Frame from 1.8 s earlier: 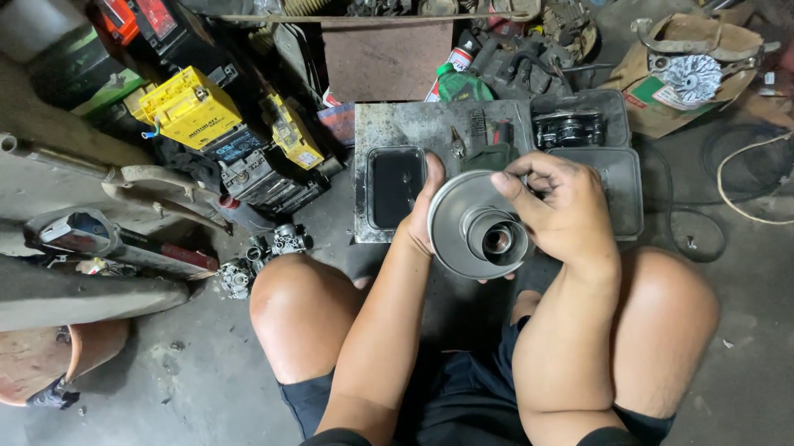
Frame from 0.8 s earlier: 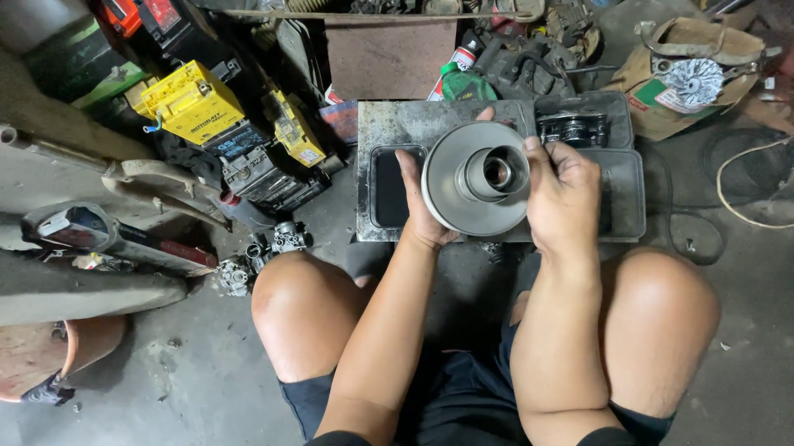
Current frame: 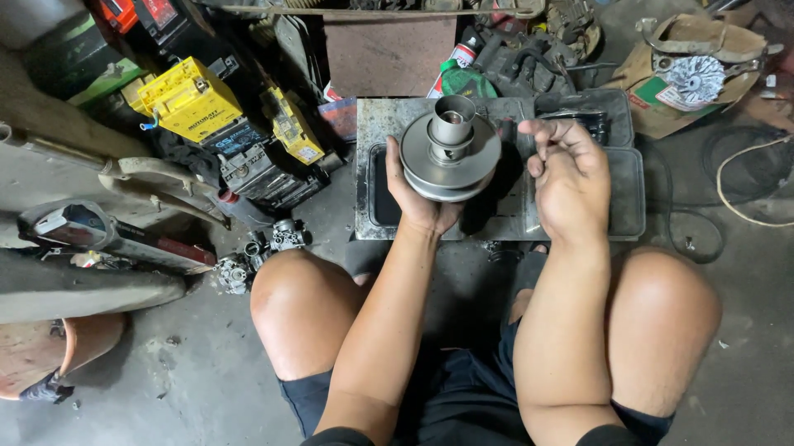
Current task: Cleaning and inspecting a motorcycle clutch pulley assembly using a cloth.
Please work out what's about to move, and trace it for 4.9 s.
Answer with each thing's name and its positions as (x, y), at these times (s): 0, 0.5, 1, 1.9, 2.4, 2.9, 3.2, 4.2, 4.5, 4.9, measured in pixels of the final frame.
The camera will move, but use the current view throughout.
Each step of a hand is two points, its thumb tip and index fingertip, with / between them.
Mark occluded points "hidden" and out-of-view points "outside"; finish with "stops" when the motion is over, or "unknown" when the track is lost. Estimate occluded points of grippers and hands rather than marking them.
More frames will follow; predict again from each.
metal clutch pulley assembly: (449, 151) (437, 149) (434, 148) (436, 147) (434, 149) (433, 149) (440, 150) (445, 155) stops
left hand: (382, 141)/(438, 119) (368, 145)/(416, 120) (370, 147)/(416, 123) (370, 146)/(417, 122) (369, 150)/(412, 123) (367, 153)/(409, 126) (375, 154)/(411, 129) (385, 156)/(420, 137) stops
right hand: (548, 153)/(537, 140) (536, 138)/(535, 128) (550, 119)/(507, 159) (542, 128)/(515, 116) (513, 139)/(506, 137) (477, 157)/(482, 143) (468, 162)/(473, 160) (462, 166)/(473, 169) stops

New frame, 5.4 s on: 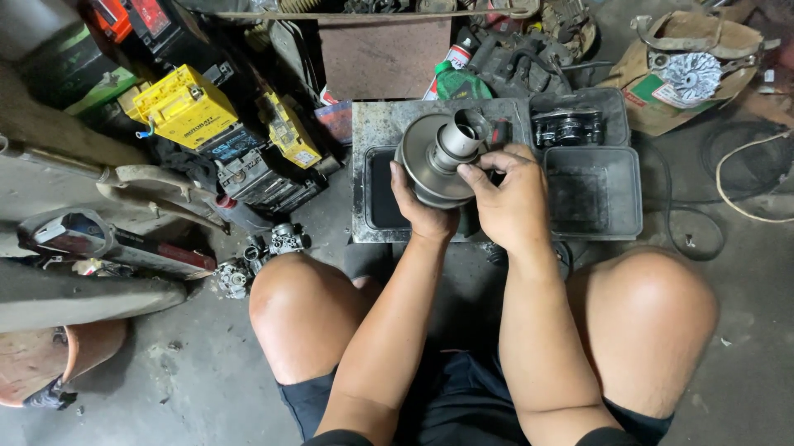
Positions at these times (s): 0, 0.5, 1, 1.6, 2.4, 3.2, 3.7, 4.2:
metal clutch pulley assembly: (444, 157) (443, 156) (443, 156) (451, 161) (459, 163) (467, 170) (470, 170) (453, 161)
left hand: (386, 163)/(413, 140) (390, 162)/(416, 141) (385, 160)/(413, 139) (383, 157)/(427, 136) (396, 149)/(439, 135) (411, 153)/(451, 146) (413, 149)/(458, 137) (390, 143)/(438, 125)
right hand: (462, 166)/(473, 169) (463, 165)/(472, 167) (461, 161)/(486, 157) (457, 167)/(495, 138) (448, 179)/(481, 117) (459, 181)/(483, 138) (459, 187)/(487, 141) (523, 136)/(544, 91)

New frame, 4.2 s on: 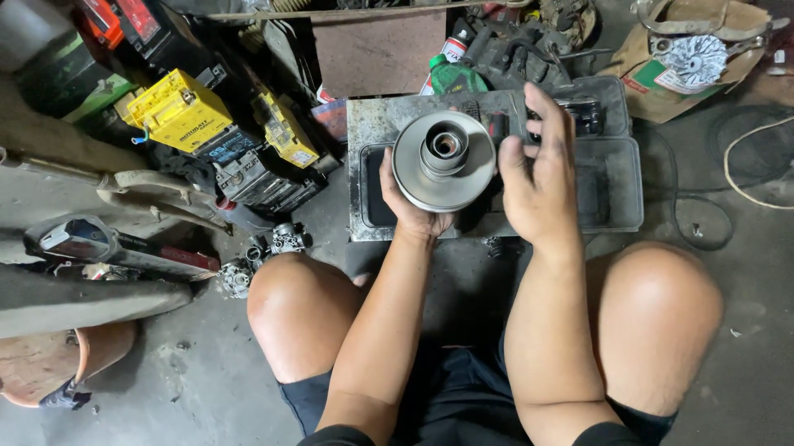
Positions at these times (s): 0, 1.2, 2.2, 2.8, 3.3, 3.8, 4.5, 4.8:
metal clutch pulley assembly: (444, 160) (442, 158) (473, 143) (464, 147) (465, 144) (467, 143) (468, 143) (473, 145)
left hand: (381, 143)/(428, 124) (378, 148)/(420, 125) (451, 139)/(432, 104) (441, 141)/(424, 103) (444, 135)/(429, 99) (447, 134)/(434, 97) (450, 142)/(437, 99) (446, 160)/(441, 96)
right hand: (507, 133)/(528, 87) (480, 127)/(462, 158) (512, 125)/(506, 118) (504, 129)/(494, 124) (500, 129)/(494, 123) (501, 129)/(494, 125) (502, 129)/(493, 119) (518, 134)/(501, 124)

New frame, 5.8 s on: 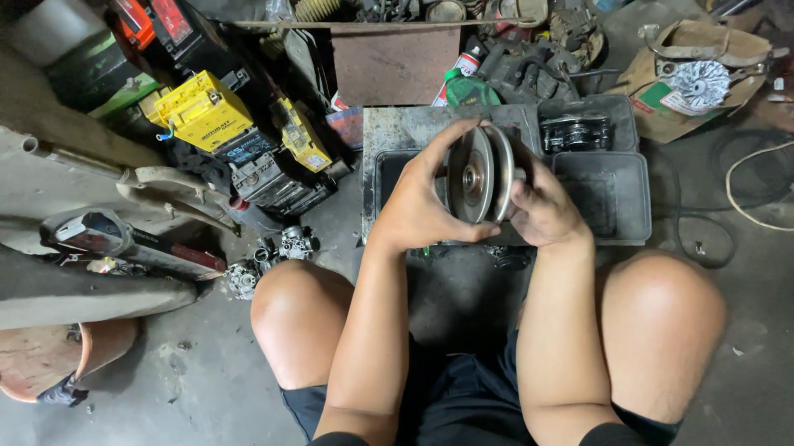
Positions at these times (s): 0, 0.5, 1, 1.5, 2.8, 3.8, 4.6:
metal clutch pulley assembly: (481, 175) (490, 187) (496, 187) (551, 183) (508, 161) (547, 163) (584, 150)
left hand: (487, 232)/(478, 125) (488, 241)/(487, 135) (490, 242)/(490, 133) (454, 152)/(443, 108) (452, 139)/(451, 134) (472, 143)/(469, 135) (501, 129)/(494, 130)
right hand: (515, 190)/(491, 135) (518, 213)/(498, 136) (537, 187)/(499, 144) (625, 164)/(589, 135) (482, 199)/(533, 117) (606, 180)/(569, 139) (596, 176)/(614, 122)

